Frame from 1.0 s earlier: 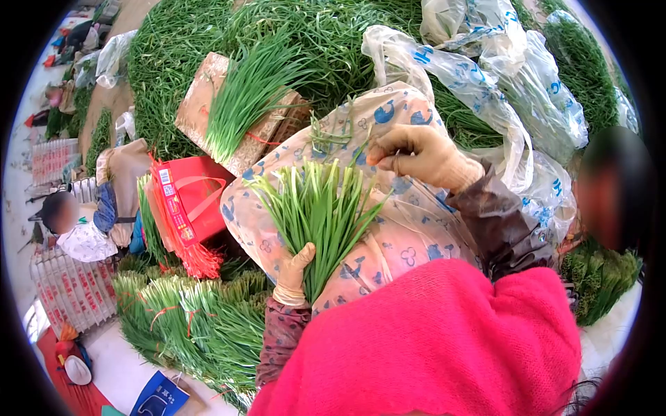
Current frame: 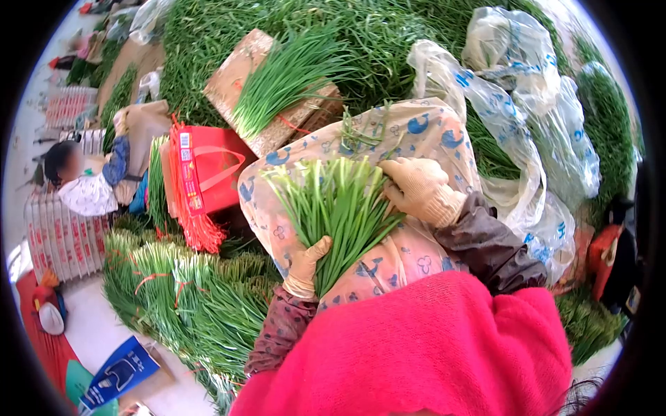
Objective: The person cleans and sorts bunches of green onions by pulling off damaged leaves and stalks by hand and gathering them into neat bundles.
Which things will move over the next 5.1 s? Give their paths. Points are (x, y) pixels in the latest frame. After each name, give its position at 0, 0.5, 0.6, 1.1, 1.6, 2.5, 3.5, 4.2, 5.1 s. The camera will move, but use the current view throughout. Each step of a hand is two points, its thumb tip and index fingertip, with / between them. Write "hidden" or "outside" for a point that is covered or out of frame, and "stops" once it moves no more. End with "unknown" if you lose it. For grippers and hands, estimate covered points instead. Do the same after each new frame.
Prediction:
bunch of green onions: (333, 216) (346, 214) (346, 213) (348, 217) (347, 216) (353, 216) (343, 218) (338, 223) (339, 229)
left hand: (328, 239)/(326, 230) (342, 240)/(339, 223) (339, 238)/(339, 223) (340, 238)/(344, 220) (341, 237)/(346, 218) (339, 237)/(342, 220) (333, 230)/(338, 225) (321, 227)/(316, 199) (334, 181)/(336, 174)
right hand: (388, 189)/(387, 169) (445, 39)/(440, 35) (430, 36)/(442, 22) (346, 177)/(338, 162) (342, 172)/(333, 160) (332, 148)/(329, 131) (337, 207)/(307, 151) (333, 210)/(312, 173) (337, 201)/(328, 166)

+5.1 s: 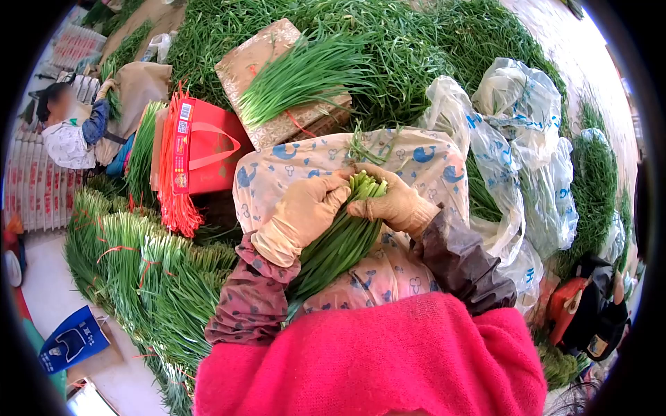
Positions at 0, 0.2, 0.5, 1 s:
bunch of green onions: (341, 239) (345, 236) (358, 221) (513, 26)
left hand: (350, 191)/(350, 185) (345, 191)/(349, 192) (302, 182)/(324, 176) (310, 198)/(317, 199)
right hand: (348, 211)/(341, 175) (354, 188)/(355, 174) (376, 167)/(374, 154) unknown

